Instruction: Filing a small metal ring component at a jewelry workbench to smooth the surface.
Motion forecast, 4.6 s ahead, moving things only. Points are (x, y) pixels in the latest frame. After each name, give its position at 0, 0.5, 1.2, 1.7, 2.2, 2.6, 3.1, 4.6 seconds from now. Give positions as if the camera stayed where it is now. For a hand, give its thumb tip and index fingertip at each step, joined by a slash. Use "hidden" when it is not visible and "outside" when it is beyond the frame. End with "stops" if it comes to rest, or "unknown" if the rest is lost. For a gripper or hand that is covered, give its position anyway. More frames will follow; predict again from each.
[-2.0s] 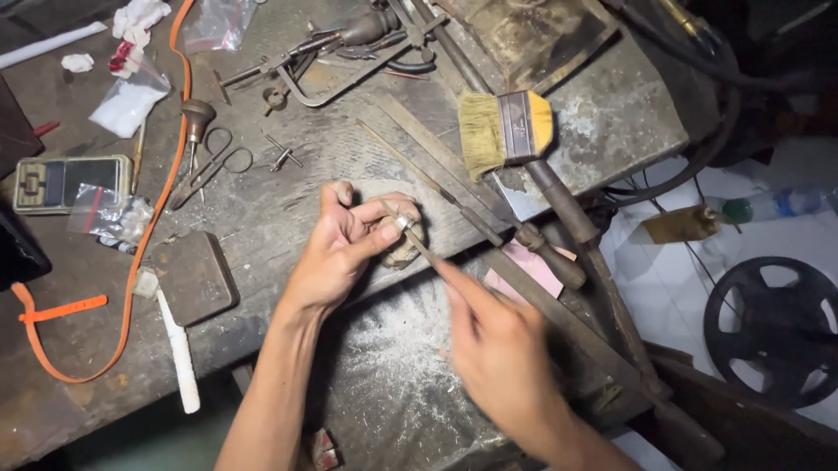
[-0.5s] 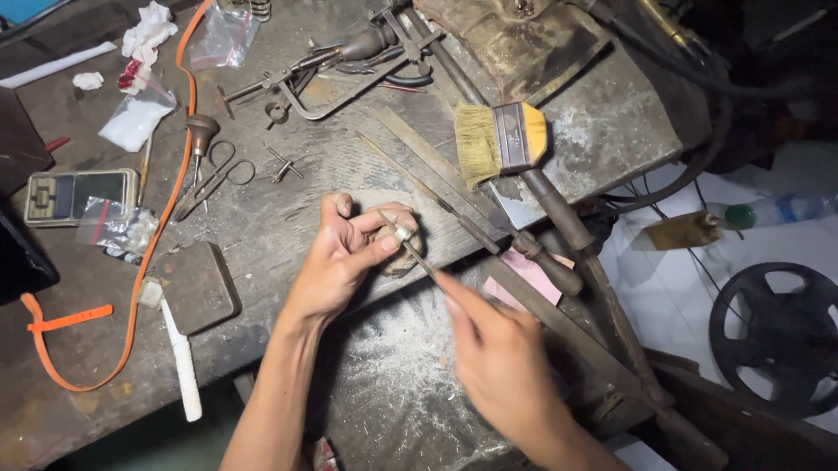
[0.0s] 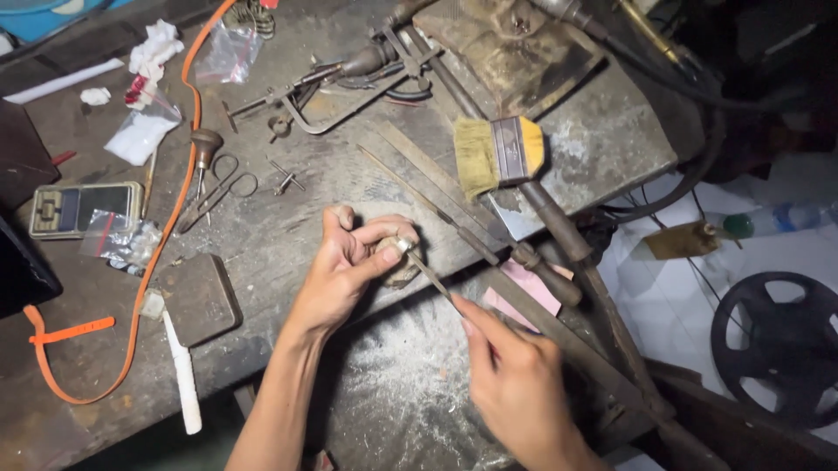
small silver ring: (405, 245) (405, 246) (406, 246) (409, 249) (408, 246) (371, 229) (359, 230) (334, 309)
red-handled needle file: (439, 284) (403, 244) (432, 280) (399, 238) (404, 239) (458, 259) (406, 223) (406, 223)
wide yellow brush: (499, 153) (499, 153) (499, 153) (499, 153) (499, 153) (499, 153) (499, 153) (477, 312)
left hand: (402, 254)/(407, 234) (398, 254)/(351, 235) (397, 251)/(353, 228) (398, 253)/(356, 230) (398, 251)/(347, 242) (368, 234)/(367, 233) (364, 242)/(365, 238) (340, 321)/(337, 316)
right hand: (474, 325)/(457, 298) (441, 288)/(431, 260) (457, 317)/(438, 298) (441, 282)/(425, 266) (435, 284)/(429, 254) (487, 301)/(479, 271) (514, 164)/(555, 131) (479, 328)/(509, 290)

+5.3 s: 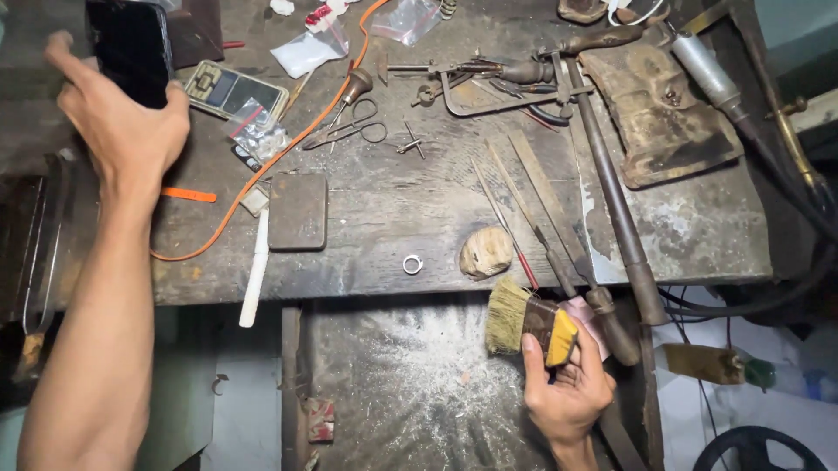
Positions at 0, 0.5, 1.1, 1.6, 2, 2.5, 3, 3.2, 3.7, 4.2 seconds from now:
wide yellow brush: (530, 324) (529, 325) (523, 329) (529, 329) (530, 330) (533, 330) (529, 332) (532, 332) (528, 333) (489, 369)
left hand: (167, 85)/(70, 36) (178, 66)/(35, 11) (119, 136)/(130, 93) (91, 113)/(91, 55) (102, 159)/(125, 93) (129, 151)/(117, 111) (459, 286)/(451, 236) (467, 280)/(462, 255) (422, 275)/(418, 240) (423, 341)/(412, 321)
right hand: (527, 338)/(563, 313) (526, 340)/(562, 317) (520, 341)/(558, 319) (526, 344)/(566, 325) (529, 343)/(568, 327) (533, 348)/(570, 329) (530, 350)/(565, 330) (534, 349)/(569, 330) (529, 352)/(564, 327) (500, 392)/(524, 357)

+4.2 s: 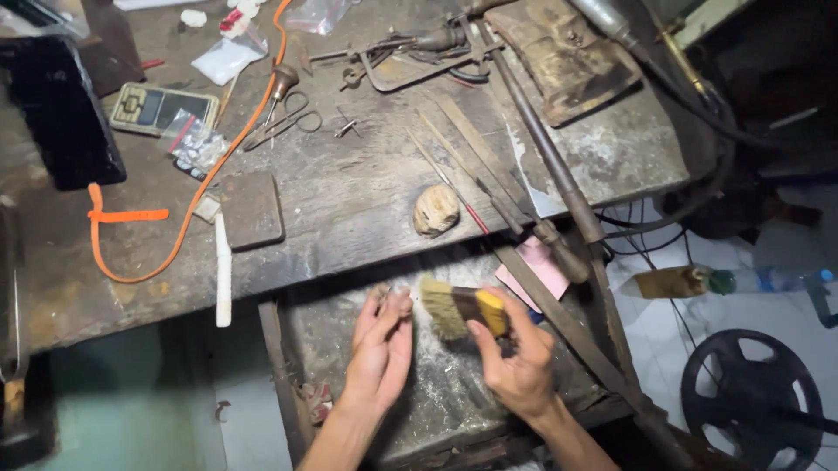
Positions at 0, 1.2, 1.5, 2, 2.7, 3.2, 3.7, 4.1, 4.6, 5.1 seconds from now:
red-handled needle file: (448, 182) (494, 168) (493, 159) stops
wide yellow brush: (462, 309) (541, 325) (569, 274) (424, 155) (469, 229) (488, 209) (426, 168) (372, 169) (363, 199) (358, 196)
tapered file with dark tang: (471, 173) (501, 176) (496, 147) stops
large flat file with wooden handle: (509, 184) (516, 180) (514, 166) stops
left hand: (400, 303)/(387, 288) (492, 143)/(477, 140) (425, 113)/(442, 100) (368, 395)/(363, 382) (358, 399)/(372, 379) (351, 397)/(370, 381) (363, 395)/(367, 379) stops
right hand: (476, 326)/(490, 290) (547, 340)/(566, 321) (572, 289)/(593, 262) (458, 161)/(420, 164) (506, 233)/(454, 226) (518, 227)/(459, 214) (451, 171)/(404, 167) (388, 198)/(342, 168) (403, 225)/(388, 228) (408, 208)/(356, 202)

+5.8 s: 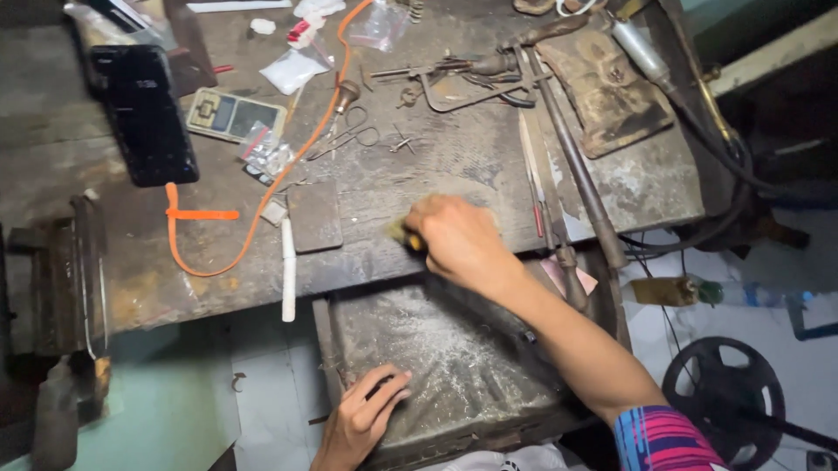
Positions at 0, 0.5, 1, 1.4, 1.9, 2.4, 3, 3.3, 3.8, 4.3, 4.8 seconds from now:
small silver ring: hidden (401, 369) (420, 356) (435, 345) (455, 332) (425, 332) (421, 334) (442, 321) (459, 292) (478, 261) (498, 226)
wide yellow brush: (407, 235) (452, 272) (499, 314) (512, 327) (521, 303) (473, 167) (433, 147) stops
tapered file with dark tang: (537, 181) (537, 181) (537, 181) (537, 181) (537, 181) (537, 181) (537, 181) (537, 181) (537, 181) (544, 194) (505, 247)
left hand: (403, 394)/(406, 377) (412, 373)/(397, 376) (440, 318)/(453, 335) (453, 314)/(472, 311) (459, 340)/(456, 347) (429, 339)/(432, 340) (425, 346)/(425, 338) (444, 333)/(444, 330) (475, 315)/(475, 304) (501, 241)/(513, 235) (479, 231)/(486, 213)
right hand: (417, 221)/(414, 242) (486, 303)/(452, 265) (502, 313)/(508, 300) (515, 329)/(526, 317) (520, 309)/(532, 294) (483, 174)/(492, 125) (531, 206)/(541, 175) (557, 237)/(557, 220) (532, 246)/(549, 220) (553, 249)/(556, 208) (525, 293)/(522, 280)

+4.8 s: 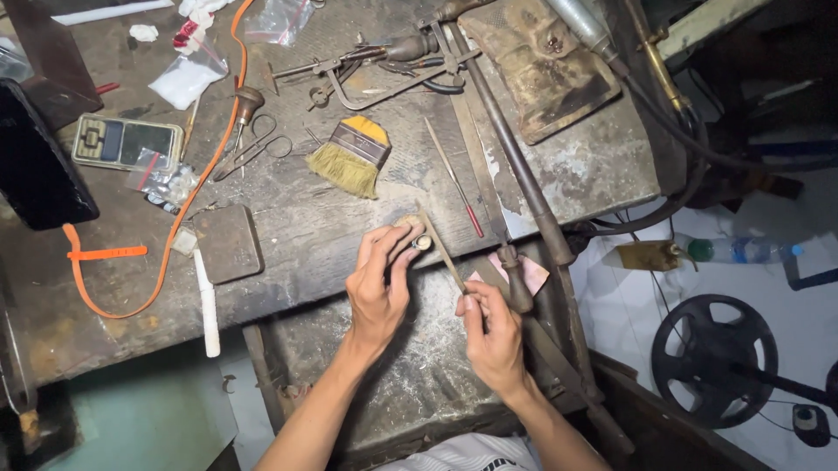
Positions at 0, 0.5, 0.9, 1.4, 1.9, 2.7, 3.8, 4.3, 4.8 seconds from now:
tapered file with dark tang: (444, 255) (436, 260) (433, 243) (418, 224) (426, 232) (423, 228) (437, 257) (442, 267) (442, 267)
left hand: (403, 248)/(408, 230) (425, 252)/(399, 227) (416, 247)/(399, 233) stops
right hand: (467, 303)/(463, 290) (458, 303)/(454, 278) (454, 283)/(451, 259) (443, 265)/(433, 245) (450, 275)/(448, 248) (447, 270)/(443, 246) (458, 299)/(459, 274) (465, 309)/(462, 286) (462, 309)/(463, 285)

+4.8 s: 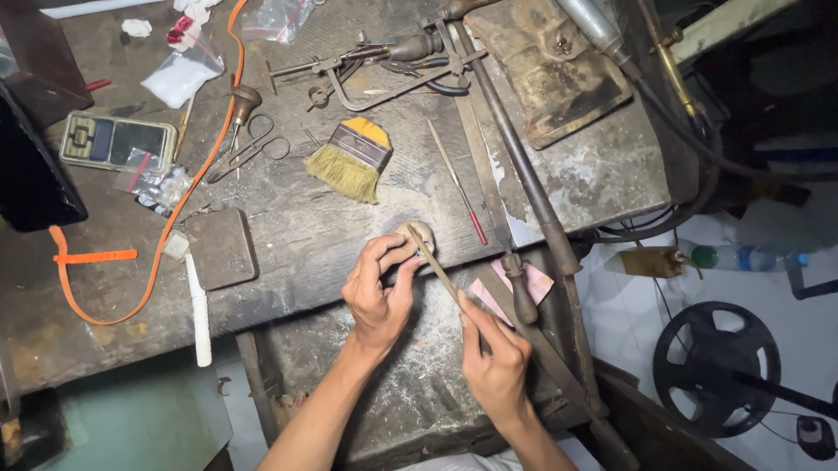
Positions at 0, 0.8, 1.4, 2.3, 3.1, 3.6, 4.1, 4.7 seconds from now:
tapered file with dark tang: (443, 275) (437, 251) (439, 265) (441, 267) (441, 266) (439, 263) (437, 254) (420, 227)
right hand: (463, 319)/(465, 294) (455, 297)/(458, 273) (459, 308)/(460, 283) (462, 305)/(454, 286) (463, 307)/(455, 287) (461, 300)/(453, 280) (461, 293)/(460, 270) (446, 265)/(437, 245)

